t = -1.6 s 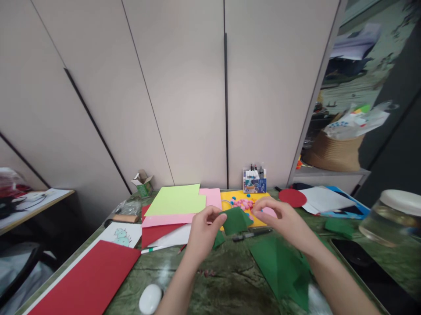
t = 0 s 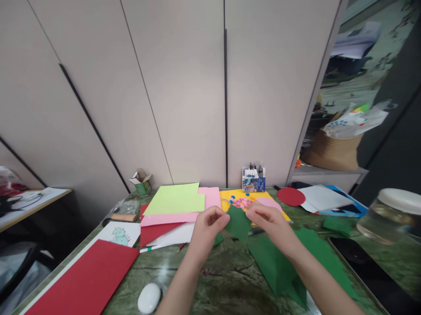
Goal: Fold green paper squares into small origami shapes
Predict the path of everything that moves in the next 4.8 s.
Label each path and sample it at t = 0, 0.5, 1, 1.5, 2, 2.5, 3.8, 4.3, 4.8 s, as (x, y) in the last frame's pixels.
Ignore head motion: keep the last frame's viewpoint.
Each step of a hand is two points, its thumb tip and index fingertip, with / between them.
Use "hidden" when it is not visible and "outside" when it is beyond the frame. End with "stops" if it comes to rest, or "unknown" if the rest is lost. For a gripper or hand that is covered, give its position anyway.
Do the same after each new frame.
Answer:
folded green paper square: (237, 224) (239, 220) (239, 218) (238, 218) (234, 225) (229, 218) (232, 221) (237, 228) (241, 225)
left hand: (230, 216)/(227, 223) (229, 218)/(227, 220) (229, 217)/(228, 219) (233, 217)/(229, 223) (228, 214)/(226, 223) (221, 206)/(220, 212) (225, 207)/(223, 217) (235, 215)/(237, 223) (237, 220)/(241, 207)
right hand: (246, 210)/(255, 226) (248, 209)/(254, 222) (248, 211)/(249, 218) (236, 222)/(238, 224) (237, 227)/(236, 230) (243, 229)/(247, 234) (247, 226)/(234, 209) (251, 235)/(240, 236) (242, 221)/(246, 223)

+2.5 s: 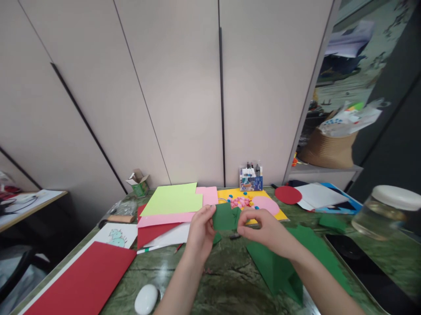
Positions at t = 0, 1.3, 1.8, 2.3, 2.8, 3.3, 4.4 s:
folded green paper square: (225, 218) (227, 221) (233, 227) (237, 224) stops
left hand: (217, 205)/(216, 212) (221, 207)/(219, 217) (231, 215)/(233, 223) (232, 220)/(237, 207) (237, 227)/(239, 208) (234, 223)/(236, 207) (231, 222)/(230, 212)
right hand: (239, 228)/(242, 233) (243, 225)/(229, 209) (247, 234)/(236, 236) (238, 221)/(241, 222) (237, 215)/(242, 216) (237, 211)/(240, 210) (239, 211)/(242, 216)

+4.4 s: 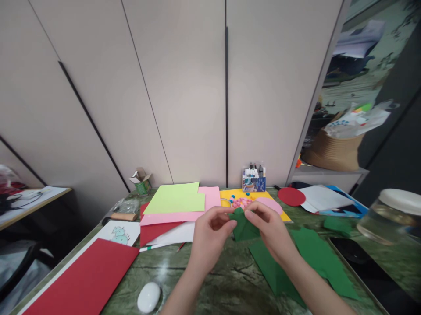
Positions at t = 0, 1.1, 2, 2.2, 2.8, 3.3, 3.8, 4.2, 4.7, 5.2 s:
folded green paper square: (244, 225) (244, 223) (245, 223) (245, 223) (245, 223) (242, 219) (241, 216) (240, 214) (239, 213) (236, 211)
left hand: (236, 222)/(236, 212) (235, 219)/(234, 214) (235, 220)/(234, 214) (235, 221)/(235, 215) (235, 220)/(235, 215) (233, 217)/(231, 212) (229, 214)/(227, 209) (228, 213)/(226, 208) (227, 212)/(224, 207) (225, 212)/(222, 207)
right hand: (244, 211)/(247, 216) (239, 217)/(240, 221) (240, 216)/(243, 221) (241, 214)/(248, 223) (248, 209)/(251, 221) (236, 217)/(233, 218) (234, 220)/(230, 215) (233, 222)/(229, 218) (231, 225)/(230, 228) (230, 226)/(230, 234)

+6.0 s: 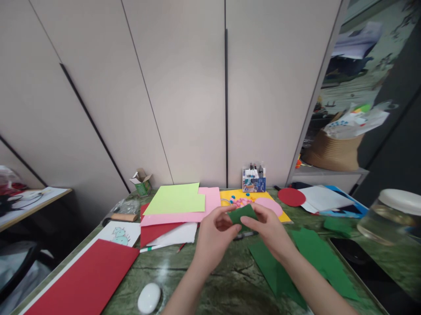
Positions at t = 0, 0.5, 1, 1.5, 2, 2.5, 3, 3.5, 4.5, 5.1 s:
folded green paper square: (242, 215) (243, 218) (244, 215) (244, 215) (242, 218) (239, 215) (237, 214) (233, 214) (233, 225) (235, 229)
left hand: (240, 227)/(237, 208) (241, 228)/(238, 214) (236, 219)/(232, 207) (235, 219)/(233, 213) (237, 221)/(231, 209) (233, 217)/(228, 210) (233, 217)/(230, 211) (230, 214)/(234, 213) (229, 215)/(229, 231) (236, 221)/(233, 211)
right hand: (240, 217)/(239, 215) (243, 214)/(245, 217) (252, 208)/(256, 216) (255, 205)/(257, 215) (253, 207)/(254, 216) (254, 206)/(248, 196) (251, 214)/(247, 206) (244, 221)/(236, 216) (248, 224)/(234, 227) (244, 236)/(239, 239)

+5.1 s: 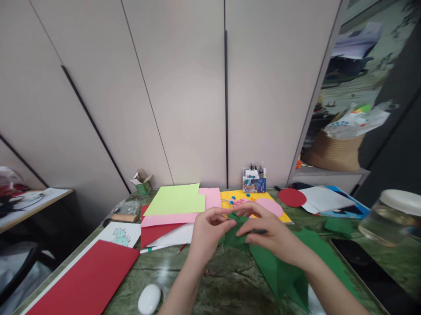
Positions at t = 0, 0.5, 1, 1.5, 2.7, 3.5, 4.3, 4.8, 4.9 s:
folded green paper square: (235, 230) (239, 228) (242, 224) (243, 225) (243, 221) (243, 219) (242, 216) stops
right hand: (244, 236)/(239, 240) (238, 222)/(243, 224) (242, 217)/(247, 220) (241, 217)/(246, 220) (242, 214)/(246, 203) (240, 217)/(243, 202) (237, 220)/(238, 202) stops

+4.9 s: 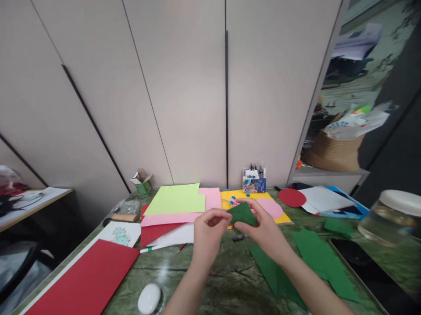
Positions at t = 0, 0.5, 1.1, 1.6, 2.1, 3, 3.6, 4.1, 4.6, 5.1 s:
folded green paper square: (241, 215) (243, 214) (243, 213) (243, 213) (245, 217) (246, 217) (250, 213) (250, 214) (248, 216) (245, 218)
left hand: (231, 217)/(231, 216) (236, 222)/(236, 208) (235, 222)/(234, 205) (236, 221)/(234, 205) (239, 225)/(241, 219) (239, 225)/(241, 213) (240, 223)/(234, 207) (239, 224)/(235, 212) (241, 226)/(237, 210) (239, 224)/(234, 207)
right hand: (237, 223)/(236, 201) (239, 223)/(237, 199) (238, 223)/(240, 192) (239, 226)/(242, 190) (247, 211)/(255, 220) (240, 218)/(237, 215) (248, 211)/(244, 205) (249, 211)/(245, 206) (245, 212)/(242, 207) (242, 214)/(238, 209)

